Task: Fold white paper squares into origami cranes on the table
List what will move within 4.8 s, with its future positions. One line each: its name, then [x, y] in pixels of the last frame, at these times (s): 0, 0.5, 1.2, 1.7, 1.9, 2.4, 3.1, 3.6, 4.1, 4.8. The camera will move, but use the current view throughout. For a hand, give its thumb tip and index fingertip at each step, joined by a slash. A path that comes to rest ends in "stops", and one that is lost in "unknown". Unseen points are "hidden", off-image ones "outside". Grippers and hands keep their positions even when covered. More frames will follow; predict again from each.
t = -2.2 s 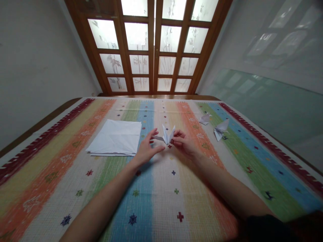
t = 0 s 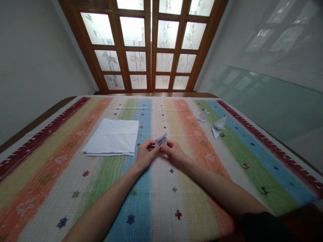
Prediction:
white origami crane paper: [161, 141] [158, 140] [160, 142] [159, 143] [162, 140] [160, 144] [159, 145] [156, 149] [155, 150] [158, 148]
left hand: [160, 147]/[159, 146] [157, 144]/[152, 138] [158, 148]/[155, 142] [160, 148]/[158, 145] [160, 147]/[160, 150] [159, 145]/[157, 143] [160, 148]/[157, 145] [159, 146]/[156, 147] [157, 146]/[156, 146] [159, 146]/[151, 142]
right hand: [160, 146]/[158, 144] [162, 142]/[161, 142] [161, 145]/[165, 142] [163, 146]/[163, 148] [163, 143]/[164, 144] [163, 141]/[165, 139] [162, 148]/[162, 143] [162, 144]/[161, 145] [161, 148]/[159, 145] [161, 147]/[163, 142]

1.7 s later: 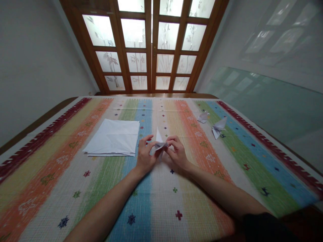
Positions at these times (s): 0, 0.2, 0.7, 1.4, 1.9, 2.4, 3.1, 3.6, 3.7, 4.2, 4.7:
white origami crane paper: [160, 144] [162, 140] [160, 144] [159, 146] [157, 149] [155, 151] [158, 149] [164, 151] [166, 153] [166, 151] [160, 145]
left hand: [161, 148]/[159, 145] [161, 148]/[160, 151] [159, 146]/[157, 143] [161, 148]/[158, 146] [160, 147]/[156, 148] [158, 147]/[157, 147] [160, 146]/[151, 143] [161, 149]/[161, 144] [162, 149]/[162, 147] [164, 155]/[159, 154] [159, 148]/[153, 141]
right hand: [163, 147]/[163, 148] [163, 144]/[165, 145] [163, 142]/[165, 140] [162, 148]/[162, 144] [163, 145]/[162, 145] [162, 148]/[160, 146] [162, 148]/[164, 142] [162, 145]/[166, 143] [164, 143]/[166, 142] [166, 142]/[168, 141] [164, 146]/[166, 137]

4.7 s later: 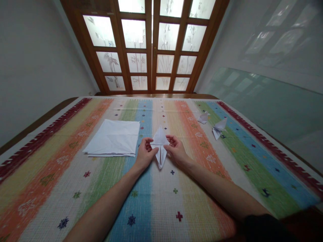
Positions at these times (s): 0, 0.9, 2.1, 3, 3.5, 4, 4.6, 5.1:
white origami crane paper: [160, 145] [161, 142] [159, 145] [160, 150] [153, 148] [156, 148] [173, 145] [165, 137]
left hand: [159, 149]/[153, 141] [156, 147]/[157, 138] [156, 144]/[154, 144] [154, 143]/[152, 144] [134, 136]/[135, 144] [143, 139]/[141, 147] [154, 154]/[162, 141] [154, 146]/[153, 150]
right hand: [164, 147]/[166, 138] [166, 142]/[168, 137] [166, 144]/[164, 141] [161, 149]/[161, 147] [167, 150]/[163, 143] [163, 148]/[164, 142] [176, 135]/[175, 137] [177, 133]/[177, 136]

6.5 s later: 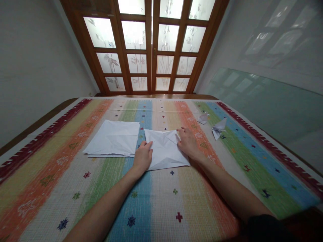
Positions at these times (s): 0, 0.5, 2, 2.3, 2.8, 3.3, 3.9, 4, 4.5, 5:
white origami crane paper: [165, 149] [167, 152] [115, 137] [114, 137] [111, 134] stops
white origami crane paper: [219, 129] [219, 129] [219, 129] [219, 129] [215, 128] [181, 127] [163, 140] [163, 141] [158, 142] [159, 143]
left hand: [150, 150]/[153, 143] [151, 150]/[154, 144] [105, 130]/[99, 127] [138, 141]/[132, 131] [134, 141]/[129, 131] [162, 142]/[155, 129] [162, 140]/[163, 139] [163, 142]/[164, 139] [160, 141]/[159, 138] [159, 142]/[155, 138]
right hand: [179, 139]/[175, 129] [164, 154]/[164, 139] [182, 154]/[180, 144] [187, 145]/[187, 137] [212, 130]/[211, 127] [181, 131]/[180, 125] [166, 140]/[169, 136] [165, 142]/[167, 138] [165, 145]/[162, 141] [165, 147]/[160, 142]

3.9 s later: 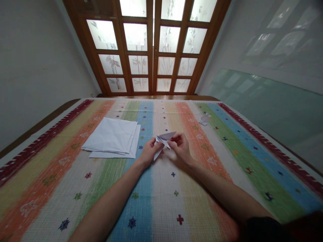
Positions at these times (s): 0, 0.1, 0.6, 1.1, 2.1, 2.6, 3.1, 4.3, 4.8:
left hand: [163, 142]/[164, 140] [164, 143]/[165, 140] [161, 142]/[160, 139] [160, 143]/[156, 139] [162, 147]/[159, 143] [164, 148]/[158, 140] [162, 148]/[157, 136] [161, 147]/[162, 141] [164, 148]/[162, 147]
right hand: [168, 141]/[171, 137] [166, 143]/[168, 139] [167, 146]/[163, 142] [166, 148]/[161, 143] [164, 145]/[168, 148] [166, 144]/[168, 141] [165, 145]/[167, 145] [164, 147]/[163, 147] [167, 143]/[169, 145]

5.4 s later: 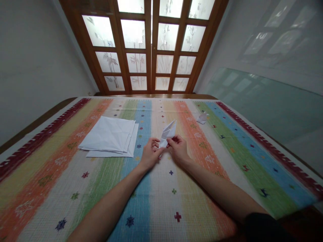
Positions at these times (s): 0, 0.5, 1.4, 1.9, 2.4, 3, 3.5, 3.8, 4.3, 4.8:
white origami crane paper: [167, 135] [163, 142] [164, 142] [160, 144] [159, 143] [159, 142] [162, 145] [162, 146] [161, 140] [157, 140]
left hand: [165, 148]/[160, 143] [164, 146]/[160, 142] [161, 145]/[158, 147] [161, 145]/[158, 145] [161, 145]/[158, 145] [158, 142]/[152, 145] [161, 145]/[158, 142] [162, 146]/[160, 142] [155, 140]/[150, 134] [158, 140]/[158, 142]
right hand: [166, 138]/[169, 140] [164, 142]/[165, 142] [164, 143]/[165, 142] [165, 144]/[163, 141] [161, 146]/[163, 143] [165, 142]/[168, 143] [163, 143]/[163, 140] [163, 143]/[163, 141] [169, 137]/[171, 136] [163, 143]/[165, 140]

